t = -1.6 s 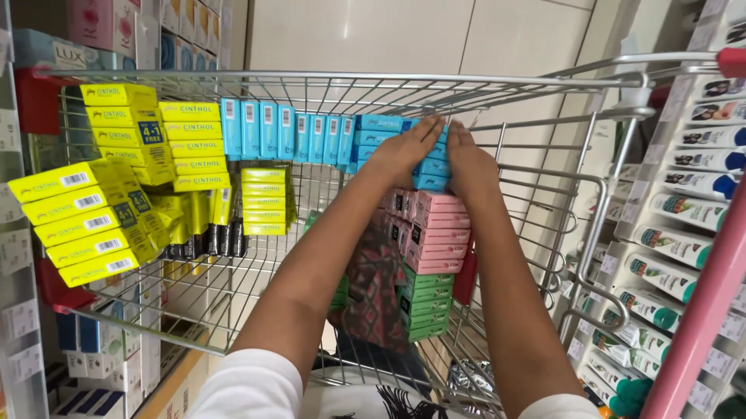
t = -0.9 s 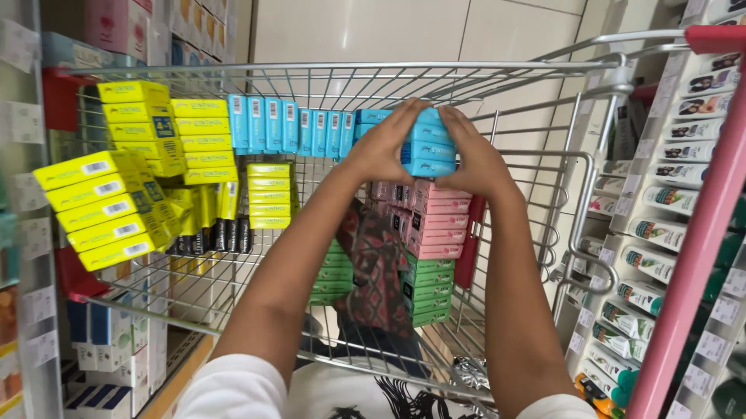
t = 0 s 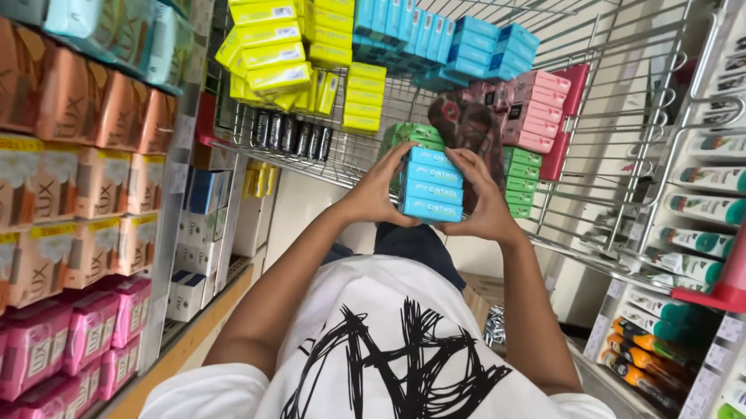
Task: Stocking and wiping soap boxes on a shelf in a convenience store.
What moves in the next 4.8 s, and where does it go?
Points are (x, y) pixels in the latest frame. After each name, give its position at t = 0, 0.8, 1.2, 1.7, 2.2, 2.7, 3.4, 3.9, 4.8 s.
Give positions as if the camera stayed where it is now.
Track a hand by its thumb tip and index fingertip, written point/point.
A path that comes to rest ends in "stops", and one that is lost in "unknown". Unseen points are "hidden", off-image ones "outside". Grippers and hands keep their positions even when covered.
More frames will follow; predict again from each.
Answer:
blue Cinthol soap multipack: (432, 185) (458, 156) (439, 157) (422, 158) (429, 157) (436, 153) (437, 159) (453, 146) (455, 147)
dark red patterned cloth: (469, 130) (526, 142) (484, 143) (458, 140) (468, 123) (475, 137) (496, 142) (496, 142) (489, 145)
left hand: (416, 223)/(415, 140) (438, 190)/(443, 120) (416, 192)/(431, 123) (411, 195)/(425, 121) (415, 192)/(425, 119) (430, 184)/(417, 113) (422, 153)/(412, 134) (447, 162)/(441, 114) (432, 165)/(439, 129)
right hand: (438, 226)/(446, 150) (522, 173)/(534, 149) (473, 186)/(504, 122) (441, 196)/(425, 156) (462, 177)/(447, 140) (479, 173)/(474, 134) (457, 162)/(463, 141) (476, 146)/(474, 145) (488, 167)/(489, 160)

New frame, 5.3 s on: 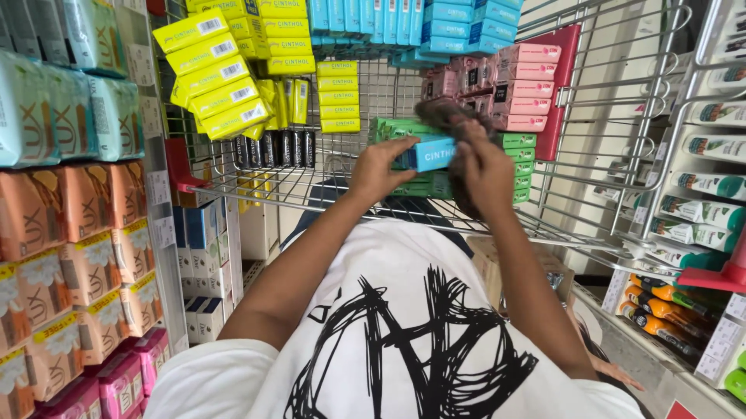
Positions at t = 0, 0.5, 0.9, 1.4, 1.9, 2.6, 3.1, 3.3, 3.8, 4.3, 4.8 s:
blue Cinthol soap multipack: (429, 154) (434, 163) (421, 171) (411, 160) (411, 159) (400, 159) (410, 131) (383, 132) (388, 138) (420, 157) (417, 165)
dark red patterned cloth: (464, 145) (470, 146) (462, 139) (448, 124) (446, 121) (428, 119) (455, 146) (439, 134) (445, 131) (468, 132) (376, 142)
left hand: (413, 175)/(417, 138) (420, 198)/(425, 155) (414, 210)/(404, 131) (397, 198)/(395, 128) (411, 188)/(382, 125) (414, 173)/(405, 136) (391, 120)/(384, 103) (356, 110)/(374, 110) (366, 114)/(379, 118) (410, 136)/(394, 127) (370, 129)/(362, 98)
right hand: (462, 147)/(464, 131) (476, 154)/(478, 141) (452, 169)/(449, 154) (430, 142)/(436, 110) (441, 153)/(443, 125) (426, 173)/(421, 144) (464, 135)/(456, 123) (446, 117)/(437, 102) (456, 124)/(454, 109) (481, 147)/(483, 130) (426, 144)/(423, 114)

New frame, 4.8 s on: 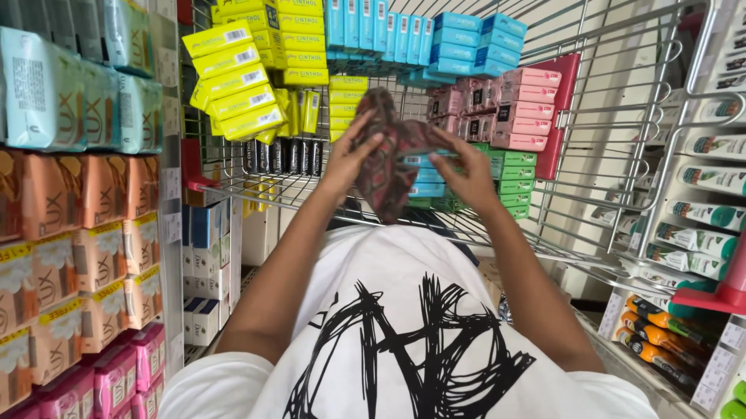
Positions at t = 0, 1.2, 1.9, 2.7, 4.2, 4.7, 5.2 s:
blue Cinthol soap multipack: (424, 175) (421, 161) (411, 160) (355, 195) outside outside outside
dark red patterned cloth: (386, 151) (373, 168) (337, 114) stops
left hand: (381, 138)/(375, 110) (370, 170)/(379, 156) (382, 164)/(378, 120) (324, 214)/(313, 151) outside outside outside
right hand: (434, 155)/(432, 127) (427, 195)/(435, 130) (412, 196)/(430, 131) (391, 214)/(378, 151) outside outside outside

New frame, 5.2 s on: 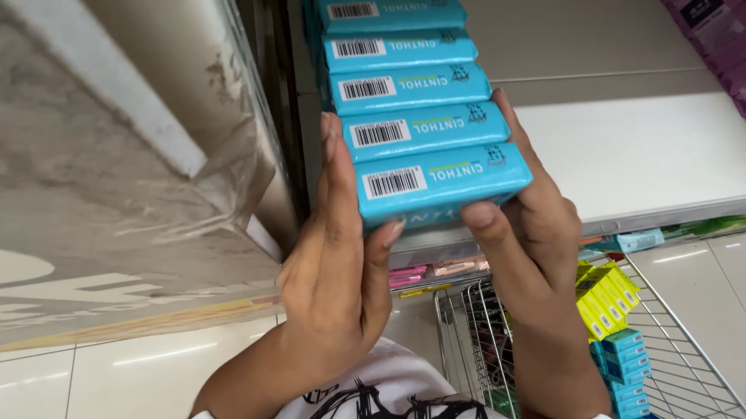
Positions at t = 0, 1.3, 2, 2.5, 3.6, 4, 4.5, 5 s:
blue Cinthol soap multipack: (420, 128) (405, 125) (410, 126) (411, 125) (424, 120) (438, 133) hidden hidden
left hand: (385, 216)/(329, 136) (379, 221)/(319, 187) (334, 208)/(304, 73) (322, 160)/(297, 61) (330, 286)/(315, 84) (439, 237)/(337, 148) (517, 357)/(542, 332) outside/(610, 416)
right hand: (477, 207)/(504, 104) (440, 215)/(447, 165) (561, 107)/(490, 51) (510, 55)/(416, 56) (545, 161)/(456, 125) (531, 198)/(480, 139) (532, 374)/(559, 351) outside

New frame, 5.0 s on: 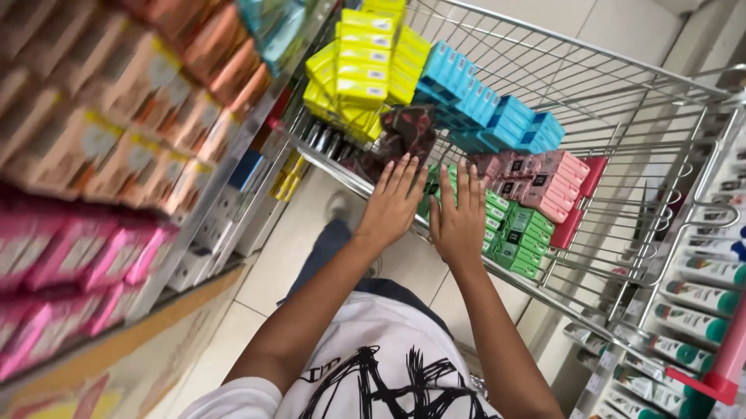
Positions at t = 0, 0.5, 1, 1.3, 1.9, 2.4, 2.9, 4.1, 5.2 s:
blue Cinthol soap multipack: (446, 72) (446, 72) (452, 75) (470, 81) (479, 204) (419, 209) (461, 202) (449, 201) hidden
dark red patterned cloth: (402, 137) (402, 137) (402, 137) (402, 137) (402, 137) (402, 137) (402, 137) (411, 142) (526, 176)
left hand: (419, 197)/(424, 166) (440, 92)/(443, 61) (437, 86)/(437, 46) (463, 95)/(459, 52) (467, 231)/(464, 176) (419, 197)/(405, 188) (456, 196)/(446, 182) (399, 146)/(404, 130) (493, 170)/(493, 165)
right hand: (432, 196)/(444, 166) (451, 97)/(466, 73) (467, 79)/(474, 83) (494, 87)/(495, 92) (523, 203)/(495, 179) (445, 203)/(445, 184) (474, 204)/(485, 193) (418, 147)/(422, 144) (584, 194)/(558, 153)

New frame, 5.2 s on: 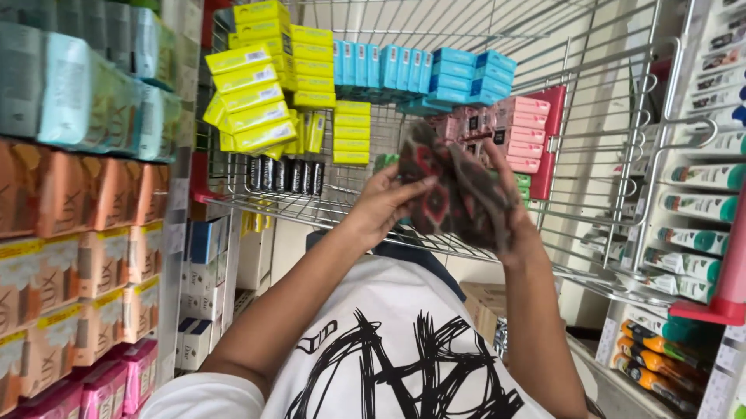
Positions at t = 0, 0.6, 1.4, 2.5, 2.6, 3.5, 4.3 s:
blue Cinthol soap multipack: hidden (407, 209) (416, 193) (419, 182) (416, 176) (427, 186) (412, 188)
dark red patterned cloth: (455, 189) (428, 173) (462, 196) (464, 189) (466, 181) (477, 184) (460, 200)
left hand: (424, 181)/(426, 169) (405, 231)/(394, 158) (407, 229)/(395, 163) (415, 190)/(402, 160) (419, 195)/(411, 164) (419, 207)/(423, 175) (413, 224)/(400, 150)
right hand: (510, 214)/(482, 149) (425, 197)/(438, 143) (456, 211)/(450, 197) (467, 188)/(465, 175) (470, 188)/(476, 170) (473, 184)/(479, 174) (459, 196)/(455, 190)

